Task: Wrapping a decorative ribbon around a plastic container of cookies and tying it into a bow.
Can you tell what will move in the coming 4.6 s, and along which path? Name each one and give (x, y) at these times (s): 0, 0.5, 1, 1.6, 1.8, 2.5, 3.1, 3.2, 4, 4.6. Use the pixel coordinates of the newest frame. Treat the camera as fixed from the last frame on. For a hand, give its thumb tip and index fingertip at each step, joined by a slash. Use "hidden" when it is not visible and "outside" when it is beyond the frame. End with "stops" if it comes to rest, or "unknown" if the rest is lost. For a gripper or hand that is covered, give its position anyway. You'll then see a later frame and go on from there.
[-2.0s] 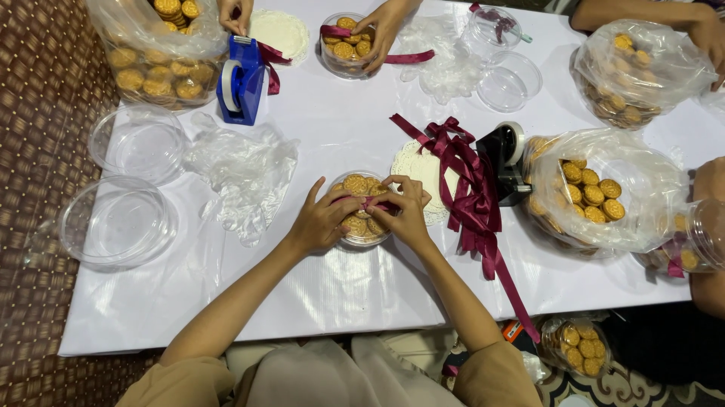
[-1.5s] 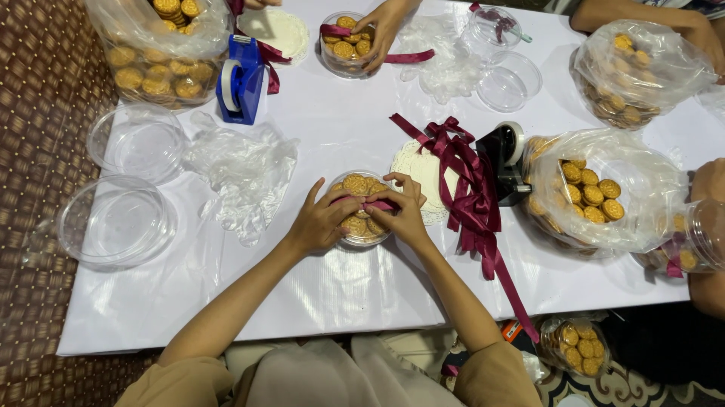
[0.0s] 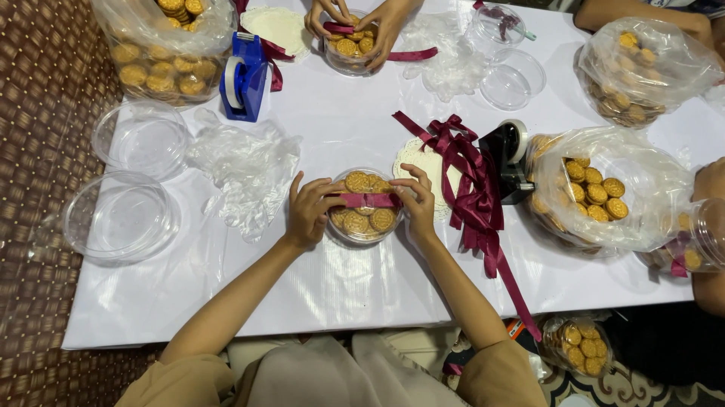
maroon satin ribbon bow: hidden hidden hidden hidden (441, 135) (449, 146) (410, 165) (398, 170) (369, 179) (380, 160)
left hand: (325, 222)/(346, 202) (333, 221)/(350, 204) (329, 219)/(346, 204) (328, 217)/(347, 201) (327, 217)/(347, 201) (296, 217)/(325, 197) (344, 164)/(354, 160) (363, 167)/(367, 156) (367, 177)/(368, 167) (375, 166)/(372, 153)
right hand: (396, 190)/(388, 183) (367, 212)/(368, 199) (369, 207)/(372, 191) (451, 125)/(447, 120) (453, 134)/(447, 117) (458, 143)/(464, 138) (414, 168)/(417, 164) (404, 170)/(403, 169) (378, 172)/(373, 146) (385, 177)/(381, 173)

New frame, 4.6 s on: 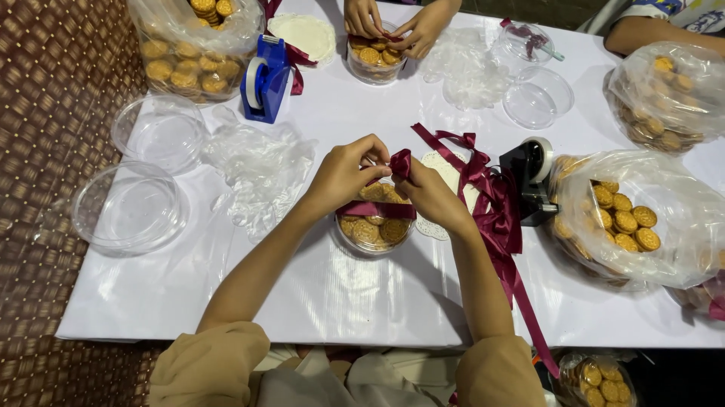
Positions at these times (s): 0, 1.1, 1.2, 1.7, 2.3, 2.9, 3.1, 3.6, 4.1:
maroon satin ribbon bow: (394, 168) (389, 163) (390, 163) (395, 174) (391, 170) (396, 167) (392, 149) (405, 163) (391, 185)
left hand: (388, 174)/(387, 161) (380, 177)/(379, 166) (376, 175)/(378, 163) (392, 182)/(398, 156) (401, 190)/(390, 187) (388, 167)/(391, 156) (386, 154)/(385, 141) (388, 167)/(391, 160) (382, 183)/(389, 168)
right hand: (399, 186)/(394, 182) (391, 174)/(387, 165) (390, 176)/(386, 171) (409, 176)/(404, 162) (402, 169)/(403, 155) (425, 147)/(418, 128) (405, 175)/(420, 134) (409, 180)/(404, 179) (410, 188)/(408, 179)

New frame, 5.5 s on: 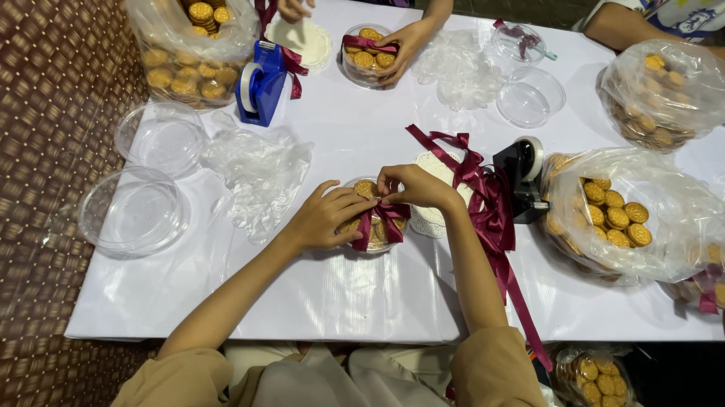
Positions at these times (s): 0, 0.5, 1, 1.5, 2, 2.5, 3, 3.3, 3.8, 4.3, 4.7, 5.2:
left hand: (366, 236)/(372, 204) (358, 240)/(374, 212) (362, 251)/(375, 213) (363, 246)/(374, 213) (366, 241)/(374, 210) (366, 239)/(373, 212) (367, 240)/(372, 213) (366, 239)/(372, 214) (365, 238)/(371, 213) (372, 239)/(372, 210) (366, 235)/(371, 214) (364, 236)/(370, 218)
right hand: (386, 206)/(385, 194) (450, 165)/(447, 158) (534, 185)/(529, 184) (531, 193)/(542, 202) (531, 195)/(537, 195) (534, 195)/(538, 194) (541, 217)/(546, 217) (541, 221)/(545, 224) (528, 230)/(535, 234) (431, 184)/(461, 152) (385, 206)/(416, 168) (383, 209)/(407, 172)

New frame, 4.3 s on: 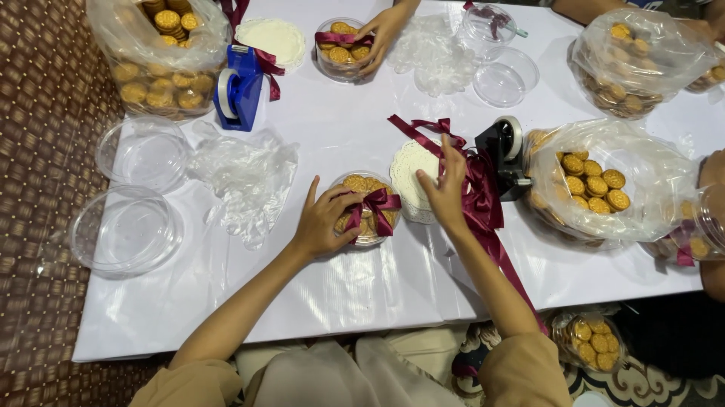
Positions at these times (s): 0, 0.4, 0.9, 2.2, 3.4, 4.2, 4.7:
right hand: (416, 170)/(442, 136) (373, 196)/(400, 156) (372, 199)/(392, 161) (423, 154)/(429, 153) (364, 206)/(365, 196) stops

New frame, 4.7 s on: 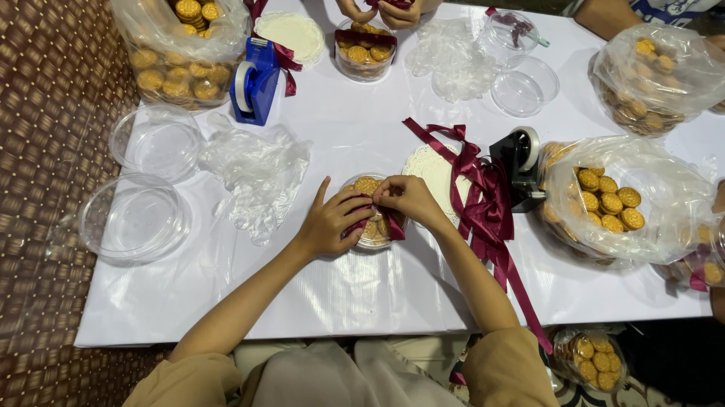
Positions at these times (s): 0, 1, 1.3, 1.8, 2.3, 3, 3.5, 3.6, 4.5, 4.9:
left hand: (363, 229)/(373, 213) (363, 228)/(373, 213) (362, 227)/(373, 212) (361, 228)/(374, 212) (361, 227)/(373, 204) (350, 217)/(361, 200) (331, 194)/(336, 173) (336, 191)/(333, 166) (337, 206)/(330, 179) (343, 210)/(340, 186)
right hand: (377, 206)/(378, 199) (374, 201)/(385, 162) (374, 199)/(374, 178) (364, 194)/(366, 179) (404, 168)/(409, 179) (395, 196)/(398, 187) (396, 167)/(399, 154) (388, 172)/(391, 157) (402, 211)/(409, 188) (402, 215)/(406, 192)

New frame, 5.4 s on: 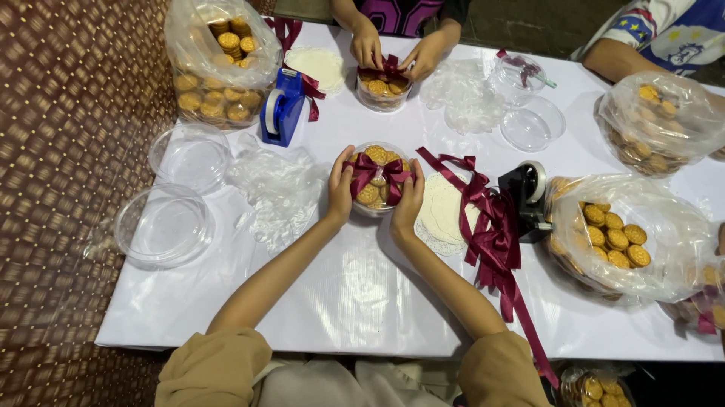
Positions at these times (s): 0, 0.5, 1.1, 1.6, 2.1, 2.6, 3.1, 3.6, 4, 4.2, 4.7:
round clear plastic container of cookies: (376, 177) (350, 172) (324, 170) (319, 164) (315, 164) stops
maroon satin ribbon bow: (378, 172) (353, 165) (326, 162) (320, 160) (315, 158) stops
left hand: (351, 167)/(351, 146) (326, 162)/(326, 143) (299, 158)/(294, 138) (312, 176)/(288, 153) (307, 179)/(287, 152) (299, 173)/(289, 148) (190, 138)/(169, 124) (205, 149)/(173, 134) (212, 150)/(179, 146) (213, 146)/(183, 143) (209, 142)/(178, 137)
right hand: (407, 178)/(415, 160) (379, 170)/(385, 153) (354, 167)/(364, 151) (339, 177)/(355, 155) (336, 175)/(348, 153) (339, 173)/(351, 152) stops

